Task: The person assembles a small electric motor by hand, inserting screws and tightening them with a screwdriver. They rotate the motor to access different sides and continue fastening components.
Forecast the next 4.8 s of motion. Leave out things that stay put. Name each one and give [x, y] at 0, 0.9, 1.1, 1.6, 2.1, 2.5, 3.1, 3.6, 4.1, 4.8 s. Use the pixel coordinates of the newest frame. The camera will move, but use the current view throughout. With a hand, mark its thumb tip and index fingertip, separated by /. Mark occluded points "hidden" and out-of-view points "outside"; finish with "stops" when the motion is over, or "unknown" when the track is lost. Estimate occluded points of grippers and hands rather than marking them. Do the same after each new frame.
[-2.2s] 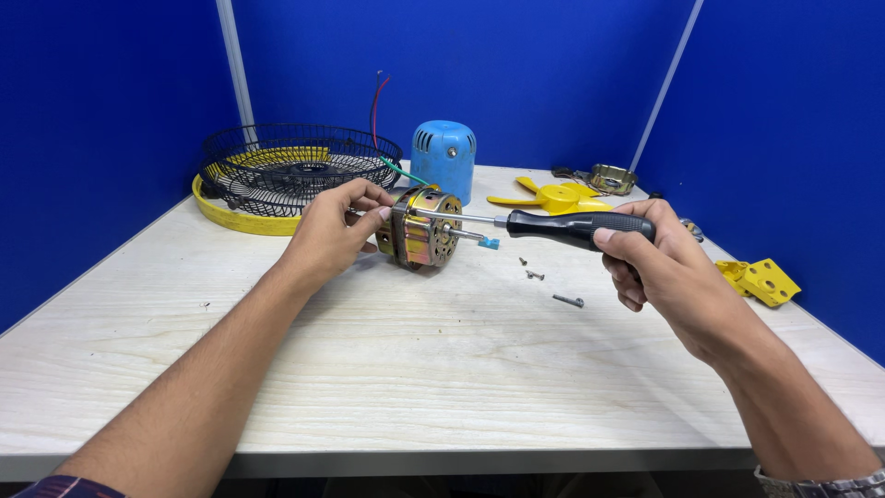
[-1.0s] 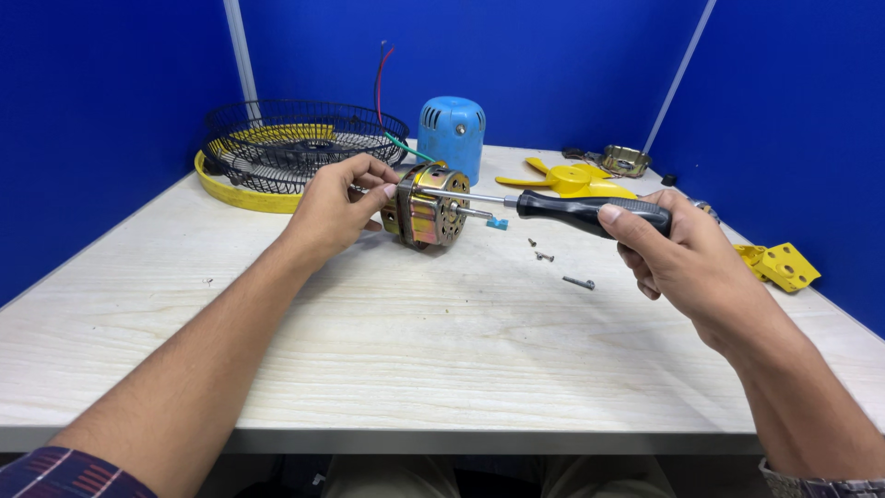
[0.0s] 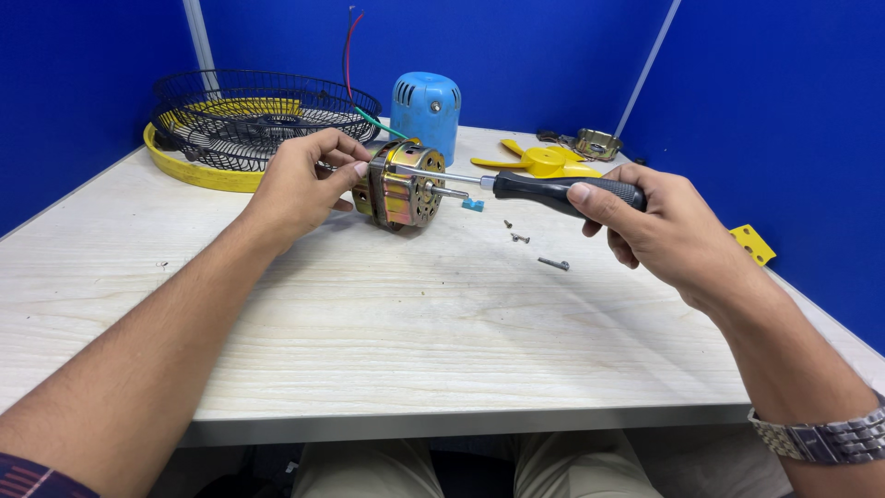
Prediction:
right hand: [575, 199]/[588, 219] [590, 177]/[603, 174] [604, 157]/[606, 181] [593, 163]/[603, 187] [595, 157]/[600, 186] [591, 175]/[599, 166] [598, 165]/[594, 187] [592, 160]/[603, 197] [591, 160]/[597, 203] [595, 159]/[592, 218]

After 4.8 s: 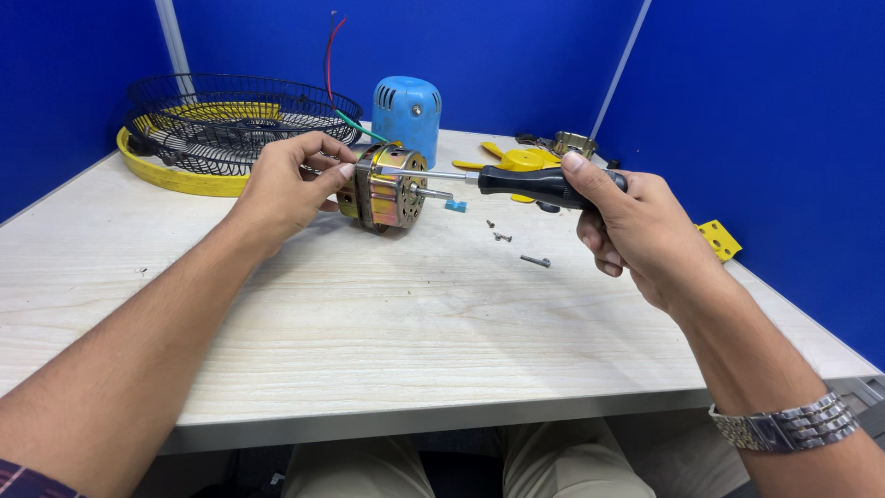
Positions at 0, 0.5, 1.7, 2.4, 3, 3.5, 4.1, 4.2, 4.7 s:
brass-colored electric motor: [383, 188] [384, 187] [383, 182] [382, 182] [378, 159] [385, 184] [377, 192] [375, 190] [392, 171]
black-handled screwdriver: [509, 181] [506, 182] [569, 223] [562, 224] [553, 225] stops
left hand: [349, 171]/[353, 167] [350, 171]/[354, 166] [349, 166]/[353, 159] [349, 161]/[345, 163] [325, 126]/[353, 155] [389, 215]/[352, 148] [386, 190]/[341, 155] [384, 193]/[348, 160] [392, 170]/[365, 146]
right hand: [572, 159]/[570, 216] [573, 151]/[576, 212] [600, 254]/[625, 225] [460, 232]/[474, 156] [392, 202]/[413, 140] [402, 185]/[401, 191] [403, 180]/[393, 194] [403, 180]/[393, 193] [419, 167]/[412, 165]

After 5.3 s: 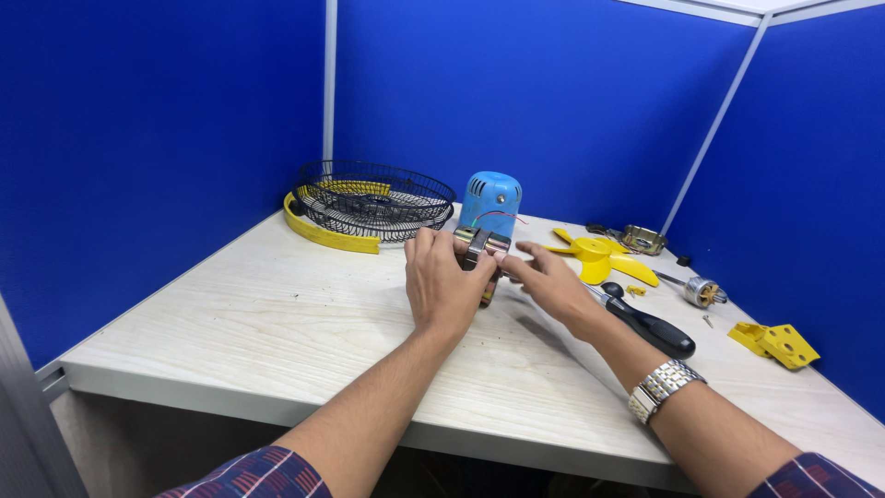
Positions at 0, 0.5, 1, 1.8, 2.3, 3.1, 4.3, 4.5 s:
long gray screw: [604, 341] [604, 341] [598, 336] [561, 310] [535, 293] [498, 266] hidden hidden
left hand: [491, 256]/[464, 257] [490, 271]/[471, 264] [493, 283]/[470, 258] [544, 334]/[534, 330] [536, 303]/[531, 293] [462, 246]/[458, 241] [467, 249]/[464, 251] [469, 249]/[466, 249]
right hand: [511, 256]/[511, 248] [614, 302]/[608, 301] [601, 339]/[604, 329] [574, 327]/[580, 326] [542, 290]/[536, 293] [506, 267]/[510, 263] [504, 263]/[501, 248] [503, 260]/[500, 250]

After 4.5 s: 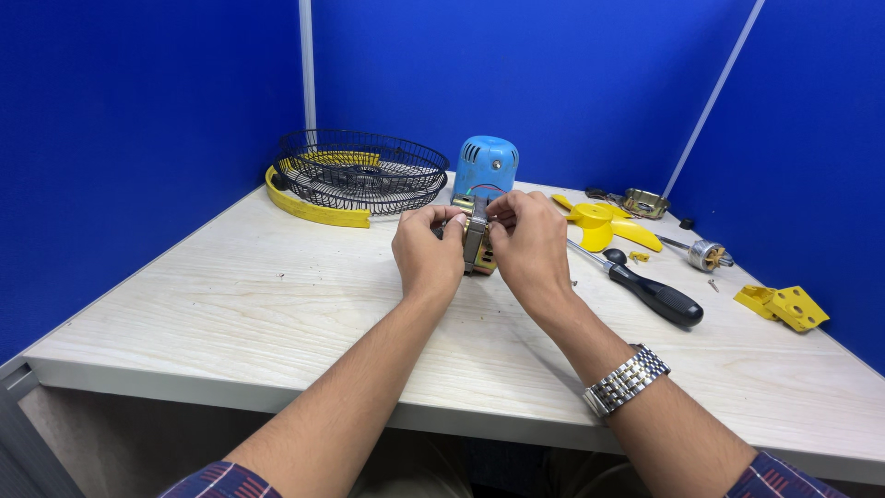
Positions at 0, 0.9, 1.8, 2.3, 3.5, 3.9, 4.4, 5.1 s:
black-handled screwdriver: [628, 279] [628, 279] [628, 279] [628, 279] [632, 290] [606, 296] [597, 299] [592, 296]
left hand: [460, 217]/[456, 217] [464, 220]/[460, 217] [480, 238]/[457, 216] [477, 232]/[457, 217] [455, 235]/[451, 224] [453, 228]/[448, 215] stops
right hand: [496, 227]/[492, 216] [486, 225]/[495, 209] [490, 229]/[494, 220] [486, 229]/[494, 219] [602, 321]/[596, 296] [574, 330]/[579, 299] stops

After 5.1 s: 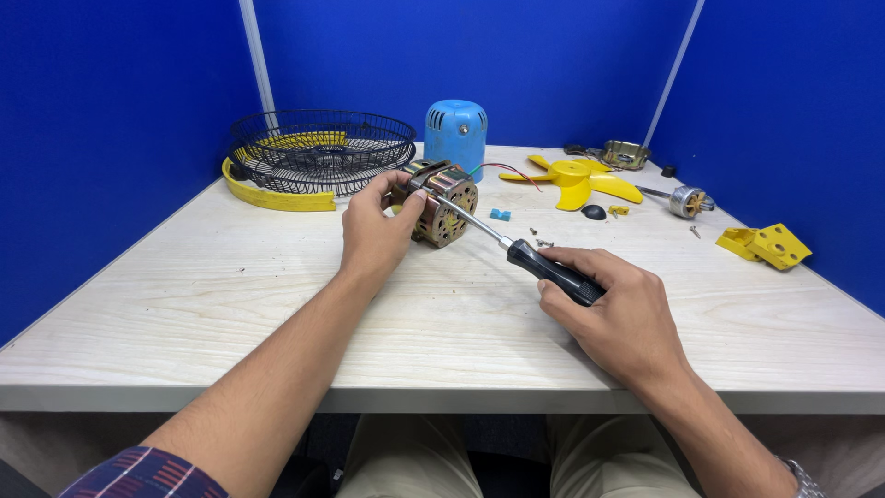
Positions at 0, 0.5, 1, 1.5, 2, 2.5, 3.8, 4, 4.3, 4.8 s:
brass-colored electric motor: [438, 202] [438, 201] [439, 201] [439, 201] [441, 201] [442, 201] [420, 209] stops
black-handled screwdriver: [527, 257] [527, 251] [525, 249] [524, 252] [520, 253] [525, 250] [591, 242] [601, 245] [605, 247] [594, 240]
left hand: [419, 197]/[416, 189] [421, 194]/[416, 183] [432, 192]/[415, 186] [429, 191]/[412, 184] [428, 194]/[415, 184] [432, 195]/[415, 183] [379, 266]/[351, 237] [398, 330]/[389, 311] [385, 325]/[392, 327] [381, 198]/[387, 198]
right hand: [546, 291]/[550, 261] [555, 262]/[544, 258] [552, 275]/[544, 261] [551, 281]/[543, 262] [546, 282]/[540, 264] [557, 265]/[545, 259] [610, 269]/[616, 244] [610, 271]/[619, 241] [614, 275]/[625, 245] [556, 222]/[566, 202]

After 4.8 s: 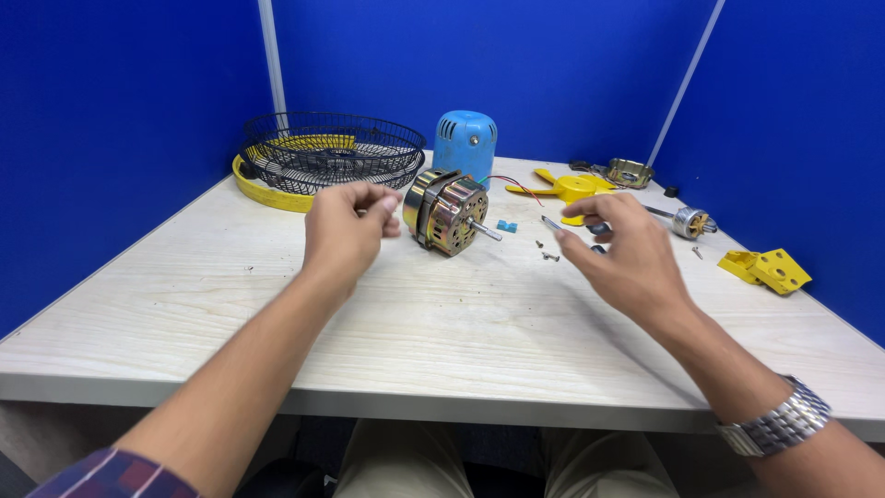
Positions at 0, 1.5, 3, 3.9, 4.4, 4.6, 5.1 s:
left hand: [390, 205]/[396, 205] [422, 186]/[419, 177] [443, 196]/[438, 187] [439, 198]/[439, 194] [444, 198]/[439, 193] [448, 200]/[441, 195] [441, 195]/[441, 190]
right hand: [560, 237]/[570, 218] [456, 199]/[456, 190] [479, 196]/[481, 199] [474, 193]/[479, 198] [464, 197]/[470, 195] stops

